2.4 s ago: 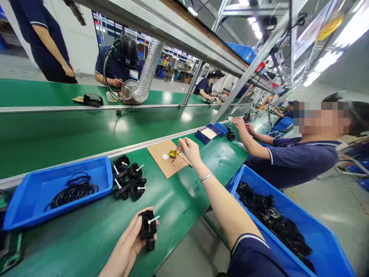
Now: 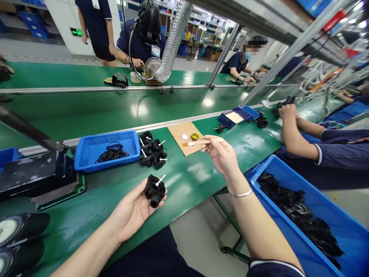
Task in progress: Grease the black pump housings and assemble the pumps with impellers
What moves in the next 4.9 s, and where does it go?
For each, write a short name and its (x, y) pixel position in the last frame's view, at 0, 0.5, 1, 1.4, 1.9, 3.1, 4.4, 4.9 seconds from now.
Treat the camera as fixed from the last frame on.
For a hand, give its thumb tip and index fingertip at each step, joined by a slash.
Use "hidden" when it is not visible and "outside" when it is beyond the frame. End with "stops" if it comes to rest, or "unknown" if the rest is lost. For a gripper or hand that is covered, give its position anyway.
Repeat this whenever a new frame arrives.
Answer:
small wooden-handled brush: (199, 142) (170, 167) (166, 168) (172, 170) (175, 172) (181, 175) (182, 178) (182, 185)
black pump housing with white shaft: (155, 190) (149, 196) (148, 197) (148, 196) (150, 197) (152, 194) (149, 195) (147, 199)
left hand: (149, 182)/(161, 183) (145, 185)/(160, 192) (144, 185)/(160, 192) (144, 185)/(160, 191) (146, 187)/(159, 188) (154, 200)/(150, 179) (153, 209)/(148, 181) (149, 209)/(146, 195)
right hand: (212, 138)/(208, 139) (181, 160)/(177, 160) (178, 162)/(173, 162) (178, 166)/(174, 167) (179, 171)/(175, 166) (182, 173)/(181, 170) (184, 180)/(185, 175) (185, 181)/(187, 180)

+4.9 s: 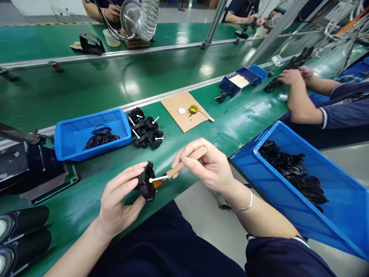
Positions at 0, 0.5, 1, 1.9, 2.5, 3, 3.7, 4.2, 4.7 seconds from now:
small wooden-handled brush: (180, 167) (179, 173) (180, 167) (201, 128) (227, 109) (238, 86) (251, 100) (197, 153) (179, 108)
black pump housing with white shaft: (146, 182) (144, 183) (145, 182) (150, 160) (154, 140) (158, 122) stops
black pump housing with white shaft: (222, 96) (222, 96) (222, 96) (222, 96) (222, 96) (224, 94) (217, 112) (157, 157) (135, 184)
left hand: (148, 192)/(139, 181) (142, 196)/(132, 200) (141, 190)/(136, 195) (156, 162)/(148, 147) (174, 127)/(178, 123) (195, 157)/(195, 146) (201, 159)/(193, 138) (165, 155)/(152, 145) (140, 186)/(130, 164)
right hand: (183, 162)/(185, 160) (185, 167)/(186, 164) (185, 164)/(187, 160) (214, 128)/(210, 129) (241, 114)/(235, 115) (226, 87)/(229, 85) (228, 109)/(235, 112) (165, 169)/(173, 171) (161, 128)/(163, 127)

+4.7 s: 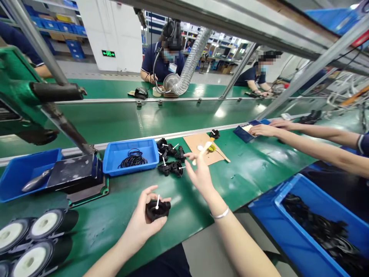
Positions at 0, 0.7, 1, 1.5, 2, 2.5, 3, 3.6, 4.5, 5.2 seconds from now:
small wooden-handled brush: (204, 149) (206, 164) (203, 170) (189, 182) (185, 184) (189, 187) (195, 194) (197, 193) (198, 205) (199, 206)
black pump housing with white shaft: (157, 209) (156, 203) (158, 204) (162, 211) (163, 212) (165, 213) (167, 215) (170, 213) (164, 207) (163, 207)
left hand: (166, 211)/(157, 188) (153, 192)/(156, 185) (153, 195)/(158, 184) (157, 198)/(170, 202) (158, 197)/(175, 205) (161, 199)/(177, 207) (164, 203)/(172, 203) (172, 208)/(170, 194) (165, 220)/(165, 195) (160, 217)/(164, 202)
right hand: (187, 162)/(189, 161) (219, 160)/(212, 158) (211, 165)/(215, 162) (195, 178)/(200, 176) (191, 183)/(195, 178) (192, 188)/(197, 183) (195, 192)/(200, 189) (196, 193)/(203, 189) (198, 204)/(205, 202) (199, 209)/(208, 208)

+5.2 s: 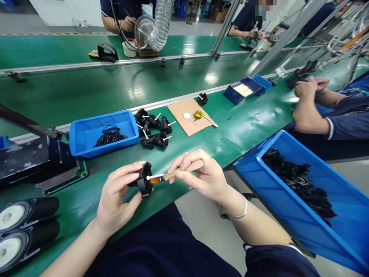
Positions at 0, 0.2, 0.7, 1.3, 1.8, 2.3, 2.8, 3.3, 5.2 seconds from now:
small wooden-handled brush: (176, 173) (178, 169) (175, 177) (181, 162) (226, 93) (214, 90) (207, 88) (186, 133) hidden
black pump housing with white shaft: (144, 179) (145, 181) (143, 182) (144, 172) (149, 152) (144, 153) stops
black pump housing with white shaft: (202, 99) (202, 99) (202, 99) (202, 99) (202, 99) (202, 98) (187, 123) (163, 185) (161, 187)
left hand: (143, 189)/(139, 174) (144, 188)/(142, 179) (141, 189)/(141, 197) (147, 176)/(142, 167) (153, 156)/(146, 142) (155, 155)/(140, 138) (168, 174)/(148, 147) (156, 178)/(162, 165) (163, 185)/(168, 172)
right hand: (176, 176)/(184, 174) (178, 171)/(187, 169) (178, 172)/(186, 168) (192, 150)/(196, 150) (228, 89)/(225, 87) (216, 83)/(215, 83) (222, 93)/(213, 91) (204, 141)/(193, 133) unknown

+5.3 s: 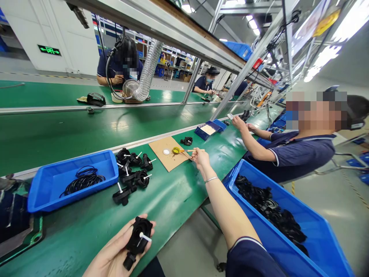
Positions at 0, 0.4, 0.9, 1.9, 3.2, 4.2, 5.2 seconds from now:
small wooden-handled brush: hidden (187, 152) (189, 153) (168, 174) (142, 198) (149, 200) (153, 204)
black pump housing with white shaft: (140, 238) (141, 237) (138, 232) (128, 232) (125, 233) (130, 232) (126, 228)
left hand: (140, 232)/(146, 215) (134, 231)/(141, 210) (134, 226)/(139, 212) (119, 221)/(135, 219) (118, 219)/(137, 221) (123, 221)/(134, 212) (132, 239)/(123, 212)

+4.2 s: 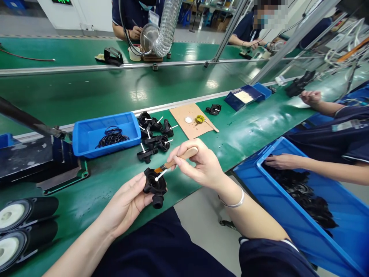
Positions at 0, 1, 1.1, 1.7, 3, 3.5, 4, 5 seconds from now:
small wooden-handled brush: (175, 161) (179, 165) (179, 167) (182, 170) (220, 124) (230, 99) (227, 105) (186, 158)
black pump housing with white shaft: (155, 185) (152, 181) (151, 181) (149, 185) (163, 174) (157, 156) (156, 156) (150, 161)
black pump housing with white shaft: (214, 109) (214, 109) (214, 109) (214, 109) (214, 109) (214, 109) (214, 106) (154, 183)
left hand: (149, 176)/(158, 170) (158, 191)/(149, 168) (158, 192)/(148, 170) (147, 194)/(146, 176) (163, 179)/(165, 162) (156, 163)/(163, 152) (161, 165)/(169, 154) (150, 184)/(159, 165)
right hand: (176, 161)/(180, 156) (179, 168)/(185, 164) (179, 170)/(186, 169) (183, 173)/(190, 172) (233, 122)/(228, 123) (225, 97)/(225, 97) (228, 93)/(226, 95) (193, 169)/(181, 164)

